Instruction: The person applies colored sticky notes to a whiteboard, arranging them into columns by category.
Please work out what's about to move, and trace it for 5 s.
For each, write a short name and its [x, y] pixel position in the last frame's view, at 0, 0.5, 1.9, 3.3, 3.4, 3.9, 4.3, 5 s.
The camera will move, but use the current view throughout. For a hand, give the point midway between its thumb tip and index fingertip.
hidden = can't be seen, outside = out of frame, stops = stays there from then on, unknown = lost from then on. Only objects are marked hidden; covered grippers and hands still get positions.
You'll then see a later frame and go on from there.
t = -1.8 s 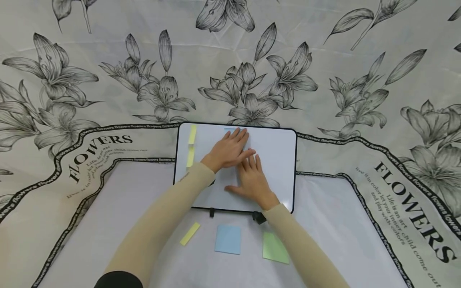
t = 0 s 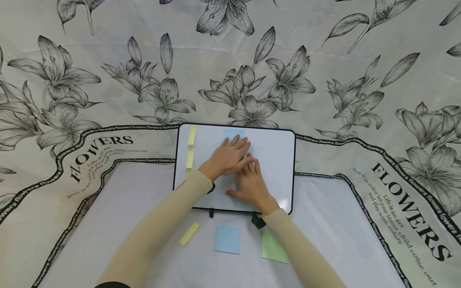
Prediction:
left hand: [258, 151] [235, 175] [207, 237] [195, 243] [194, 243] [195, 244] [196, 245] [208, 249]
right hand: [238, 176] [247, 190] [248, 241] [236, 241] stops

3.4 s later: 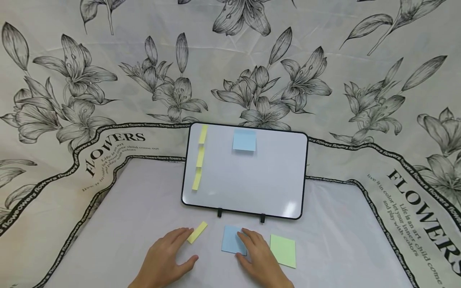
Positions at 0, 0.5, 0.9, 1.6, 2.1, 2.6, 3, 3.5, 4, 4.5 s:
blue square sticky note: [233, 239] [233, 239] [232, 239] [232, 236] [233, 232] [233, 231] [233, 229] [233, 231] [233, 227] [236, 217]
left hand: [203, 242] [203, 243] [204, 245] [216, 249] [229, 258] [238, 258] stops
right hand: [244, 243] [244, 246] [244, 246] [247, 245] [248, 235] [249, 229] [248, 227] [248, 231] [248, 225] [251, 212]

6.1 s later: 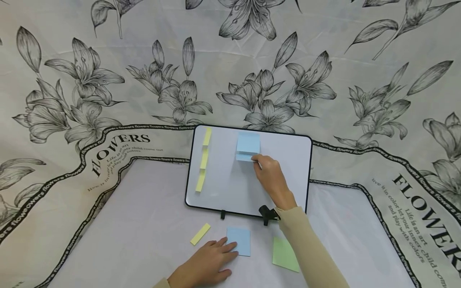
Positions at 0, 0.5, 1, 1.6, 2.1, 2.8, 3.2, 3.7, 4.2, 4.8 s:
blue square sticky note: [246, 158] [245, 158] [244, 158] [245, 160] [245, 160] [245, 160] [245, 163] [245, 167] [246, 169] [250, 167]
left hand: [242, 263] [242, 264] [243, 264] [243, 264] [243, 264] [243, 263] [242, 264] [243, 264] [238, 238] [246, 186]
right hand: [261, 160] [260, 160] [259, 162] [259, 164] [260, 163] [260, 163] [258, 168] [257, 172] [255, 181] [251, 189]

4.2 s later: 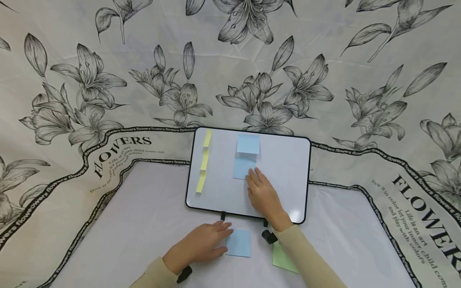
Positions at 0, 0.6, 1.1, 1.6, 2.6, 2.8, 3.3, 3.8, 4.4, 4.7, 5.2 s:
left hand: [238, 238] [246, 187] [263, 172] [265, 171] [248, 169] [248, 174] [247, 198] [235, 218] [229, 234] [230, 240] [228, 244]
right hand: [255, 182] [251, 190] [251, 193] [251, 193] [251, 193] [252, 194] [259, 201] [261, 217] [254, 240] [251, 247] [249, 248]

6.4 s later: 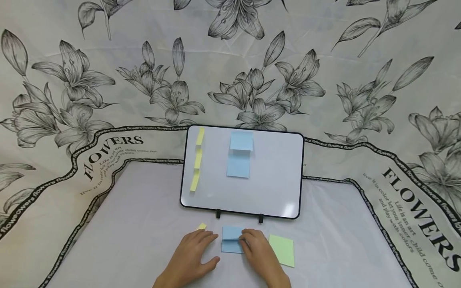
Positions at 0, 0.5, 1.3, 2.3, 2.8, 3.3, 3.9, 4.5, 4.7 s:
blue square sticky note: [232, 234] [232, 231] [231, 233] [233, 226] [234, 221] [237, 199] [236, 184] stops
left hand: [225, 246] [233, 256] [238, 258] stops
right hand: [247, 239] [247, 235] [246, 234] [245, 222] [246, 215] [251, 198] [251, 188] stops

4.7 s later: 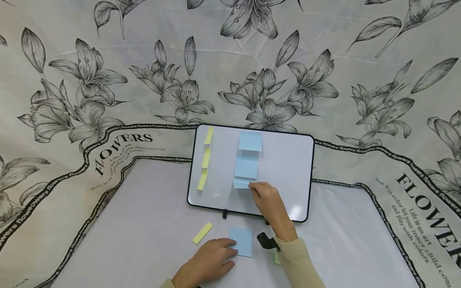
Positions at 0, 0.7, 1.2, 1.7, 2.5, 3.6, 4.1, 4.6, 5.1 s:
left hand: [244, 259] [244, 259] [245, 259] [245, 260] [245, 260] [243, 234] [254, 202] [265, 195] [260, 193]
right hand: [257, 187] [255, 191] [253, 195] [253, 194] [253, 196] [254, 205] [252, 211] stops

